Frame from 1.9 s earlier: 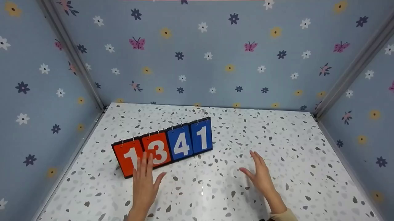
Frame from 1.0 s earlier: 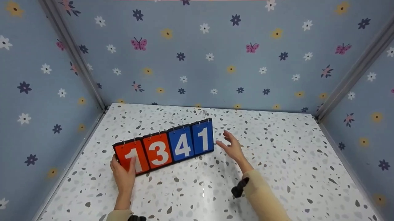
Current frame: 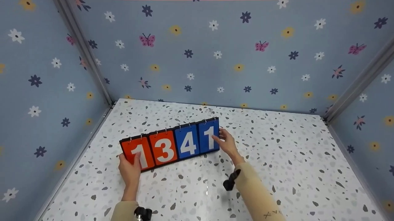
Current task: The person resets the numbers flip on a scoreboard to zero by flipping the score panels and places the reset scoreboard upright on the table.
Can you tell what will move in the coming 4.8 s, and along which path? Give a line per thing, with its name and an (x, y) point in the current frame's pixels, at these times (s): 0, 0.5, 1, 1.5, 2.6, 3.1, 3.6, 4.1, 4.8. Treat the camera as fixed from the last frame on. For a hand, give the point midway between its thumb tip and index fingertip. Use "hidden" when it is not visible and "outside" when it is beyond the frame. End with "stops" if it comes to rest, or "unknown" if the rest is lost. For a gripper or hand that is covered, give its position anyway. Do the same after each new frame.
red and blue flip scoreboard: (172, 145) (180, 148) (193, 151) (207, 155) (221, 161) stops
left hand: (130, 149) (137, 150) (148, 150) (162, 151) (177, 153) stops
right hand: (210, 130) (218, 133) (231, 142) (246, 150) (262, 159) (264, 160) (262, 162) (262, 162) (268, 160)

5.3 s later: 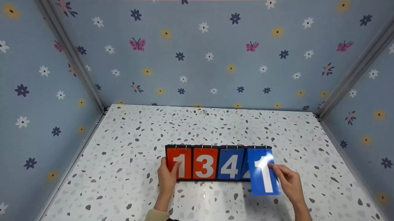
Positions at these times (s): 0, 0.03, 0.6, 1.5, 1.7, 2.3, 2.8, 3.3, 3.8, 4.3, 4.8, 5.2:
right hand: (268, 163) (268, 162) (272, 149) (263, 122) (259, 124) (265, 130) (268, 153) (259, 160) (260, 163) (268, 159) (275, 156) (273, 145)

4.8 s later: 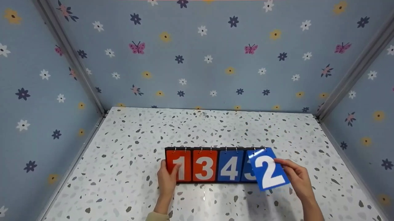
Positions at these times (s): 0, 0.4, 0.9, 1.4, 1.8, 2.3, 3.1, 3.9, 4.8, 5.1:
right hand: (274, 158) (272, 146) (265, 127) (259, 128) (260, 135) (267, 148) (258, 161) (263, 159) (269, 155) (268, 143)

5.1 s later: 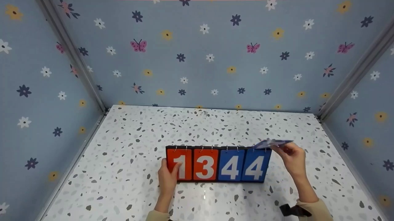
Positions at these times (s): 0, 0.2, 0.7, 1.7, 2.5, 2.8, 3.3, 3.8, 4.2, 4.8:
right hand: (269, 143) (267, 136) (262, 128) (267, 141) (263, 159) (259, 161) (258, 162) (264, 162) (268, 161) (273, 154)

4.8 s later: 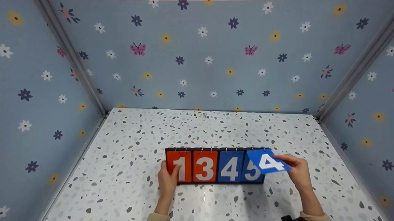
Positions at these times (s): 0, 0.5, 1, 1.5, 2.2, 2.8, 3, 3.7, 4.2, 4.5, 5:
right hand: (272, 155) (269, 136) (262, 128) (262, 131) (268, 152) (260, 163) (258, 164) (257, 167) (262, 165) (260, 165) (269, 162)

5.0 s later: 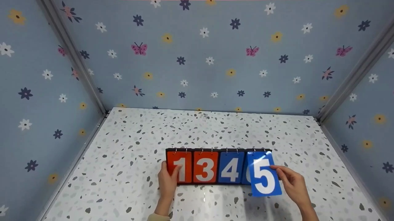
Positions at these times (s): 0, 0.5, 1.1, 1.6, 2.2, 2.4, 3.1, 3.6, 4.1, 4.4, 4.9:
right hand: (270, 163) (271, 157) (269, 142) (264, 130) (262, 129) (263, 131) (268, 152) (259, 164) (258, 165) stops

